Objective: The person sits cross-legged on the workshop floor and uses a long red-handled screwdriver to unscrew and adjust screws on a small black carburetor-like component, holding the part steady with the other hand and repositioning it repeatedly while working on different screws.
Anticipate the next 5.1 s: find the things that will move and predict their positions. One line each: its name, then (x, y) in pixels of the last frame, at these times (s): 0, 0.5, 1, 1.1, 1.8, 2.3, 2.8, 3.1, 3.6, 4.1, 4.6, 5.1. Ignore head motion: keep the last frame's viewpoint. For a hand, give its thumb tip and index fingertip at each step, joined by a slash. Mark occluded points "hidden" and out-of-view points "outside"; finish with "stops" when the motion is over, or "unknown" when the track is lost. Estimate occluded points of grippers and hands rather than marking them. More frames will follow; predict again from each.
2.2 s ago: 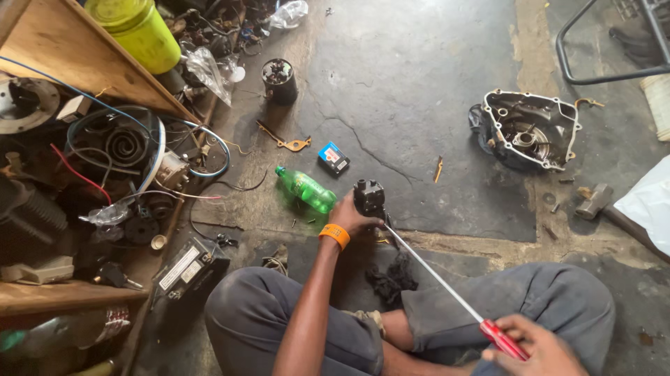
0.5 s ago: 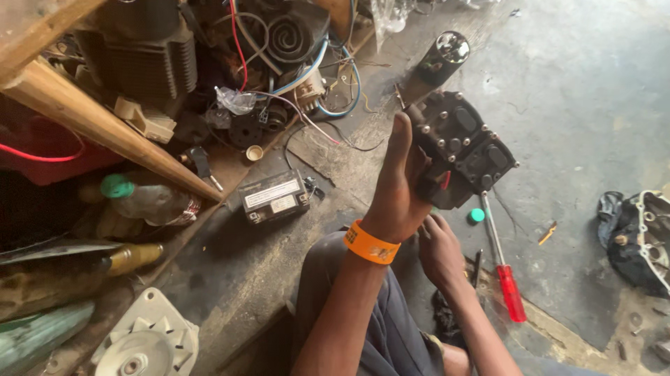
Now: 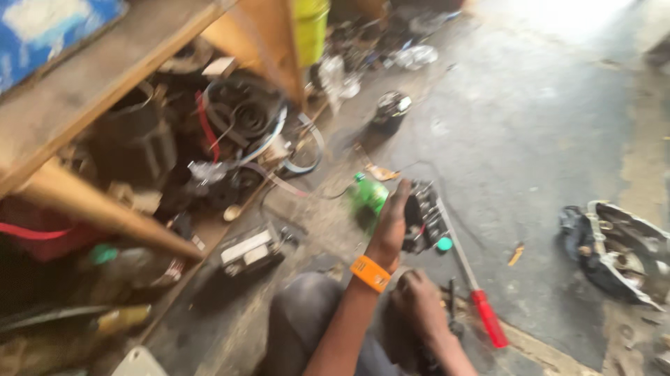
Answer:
small black carburetor-like component: (422, 216) (432, 263) (441, 284) (442, 286) (443, 291) (444, 293) (440, 293) (433, 289) (433, 287) (438, 293) (443, 287) (445, 288)
left hand: (400, 184)/(420, 186) (428, 226)/(440, 245) (441, 247)/(447, 269) (442, 248)/(447, 269) (449, 255)/(445, 279) (449, 258)/(442, 286) (447, 258)/(423, 276) (438, 254)/(413, 262) (438, 256)/(416, 267) (448, 263)/(425, 265) (454, 261)/(423, 261) (458, 262)/(424, 258)
right hand: (400, 291)/(405, 288) (450, 307)/(446, 302) (462, 302)/(459, 297) (460, 303)/(457, 298) (461, 303)/(457, 298) (462, 302)/(456, 295) (461, 302)/(457, 294) (457, 298)/(460, 289) (441, 292)/(447, 291) (448, 297)/(444, 300) (455, 300)/(456, 306) (458, 299)/(458, 308)

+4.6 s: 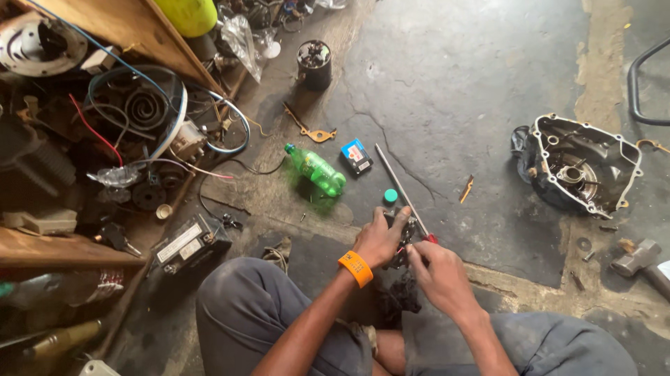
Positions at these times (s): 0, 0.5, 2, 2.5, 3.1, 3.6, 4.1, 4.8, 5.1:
long red-handled screwdriver: (407, 203) (407, 203) (414, 204) (449, 222) (460, 289) stops
small black carburetor-like component: (403, 237) (406, 238) (374, 205) (378, 198) stops
left hand: (407, 210)/(384, 215) (410, 210)/(384, 212) (396, 218)/(357, 194) (379, 225)/(371, 184) (383, 212)/(368, 187) stops
right hand: (409, 249)/(413, 254) (412, 247)/(416, 256) (433, 260)/(446, 237) (476, 282)/(488, 255) (500, 348)/(504, 317) (494, 346)/(501, 316) stops

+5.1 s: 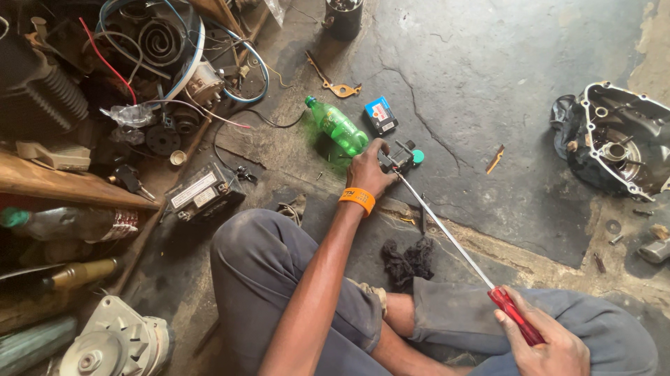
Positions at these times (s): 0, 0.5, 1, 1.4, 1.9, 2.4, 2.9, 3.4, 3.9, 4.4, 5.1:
long red-handled screwdriver: (469, 259) (468, 259) (462, 254) (475, 257) (473, 263) (470, 263) (468, 265) (469, 266) (468, 274) (466, 273) (466, 269)
right hand: (499, 316)/(510, 291) (498, 316)/(507, 290) (512, 306)/(505, 302) (515, 315)/(530, 299) (517, 314)/(530, 306) (513, 318)/(525, 307) (513, 316)/(528, 305) (518, 318)/(512, 315) (511, 317)/(501, 311) (510, 314)/(500, 311) (491, 320)/(514, 311)

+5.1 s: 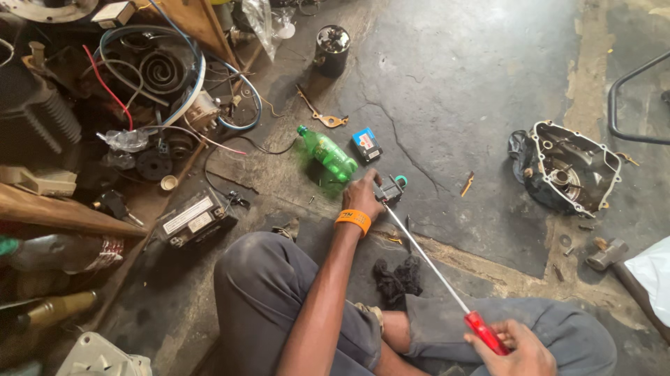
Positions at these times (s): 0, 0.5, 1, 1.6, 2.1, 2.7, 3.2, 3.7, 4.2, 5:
long red-handled screwdriver: (448, 285) (472, 260) (421, 203) stops
small black carburetor-like component: (387, 191) (379, 157) (321, 113) (360, 130) (429, 203) (428, 218) (423, 219) stops
small silver screw: hidden hidden hidden hidden (454, 217) (436, 222) stops
left hand: (382, 205)/(378, 181) (394, 171)/(368, 151) (328, 114)/(306, 107) (361, 131)/(351, 123) (429, 209)/(420, 193) (428, 220)/(413, 198) (426, 223)/(410, 202) (428, 222)/(409, 210) (419, 211)/(406, 210) (420, 213)/(407, 209)
right hand: (471, 333)/(490, 323) (504, 300)/(492, 297) (404, 228)/(401, 215) (365, 228)/(365, 216) (462, 225)/(460, 214) (443, 226)/(443, 217) (442, 229)/(440, 220) stops

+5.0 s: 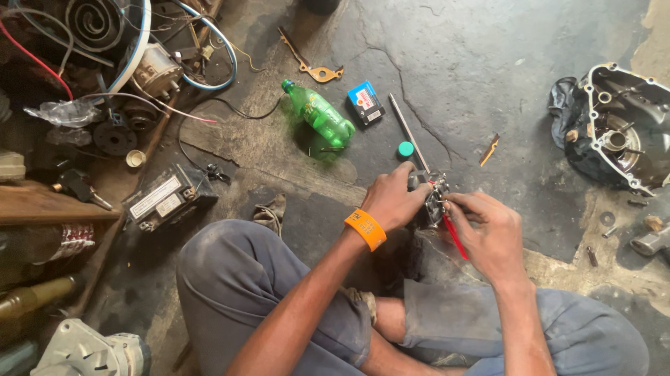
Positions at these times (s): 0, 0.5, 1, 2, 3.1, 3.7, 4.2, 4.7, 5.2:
long red-handled screwdriver: (428, 173) (428, 173) (428, 173) (461, 186) (445, 274) (439, 272) (439, 270) (453, 267) (451, 266)
small black carburetor-like component: (431, 196) (435, 198) (434, 198) (394, 158) (384, 159) (382, 157) (385, 156) (391, 157) (392, 156)
left hand: (429, 185)/(414, 179) (433, 187)/(423, 175) (434, 189)/(422, 175) (392, 175)/(386, 146) (374, 172)/(383, 134) (371, 170)/(382, 135) (377, 167)/(382, 137) (382, 168)/(387, 137) (382, 170)/(387, 137)
right hand: (449, 205)/(449, 195) (449, 199)/(453, 214) (446, 207)/(449, 204) (476, 223)/(484, 216) (465, 327)/(474, 298) (460, 327)/(477, 304) (472, 316)/(470, 305) (497, 314)/(491, 305) (486, 316)/(493, 315)

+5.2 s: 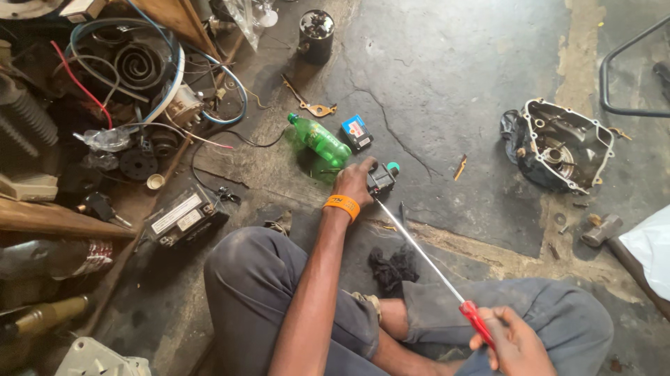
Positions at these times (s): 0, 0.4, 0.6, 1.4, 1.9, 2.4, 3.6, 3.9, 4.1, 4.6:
long red-handled screwdriver: (440, 276) (440, 274) (444, 273) (448, 271) (454, 274) (444, 280) (440, 279) (438, 276) stops
right hand: (476, 320)/(481, 320) (482, 315)/(486, 313) (476, 325)/(497, 315) (480, 322)/(498, 303) (491, 326)/(499, 304) (480, 331)/(487, 310) (474, 336)/(492, 320) (472, 327)/(487, 318) (483, 322)/(487, 318) (489, 314)/(482, 312)

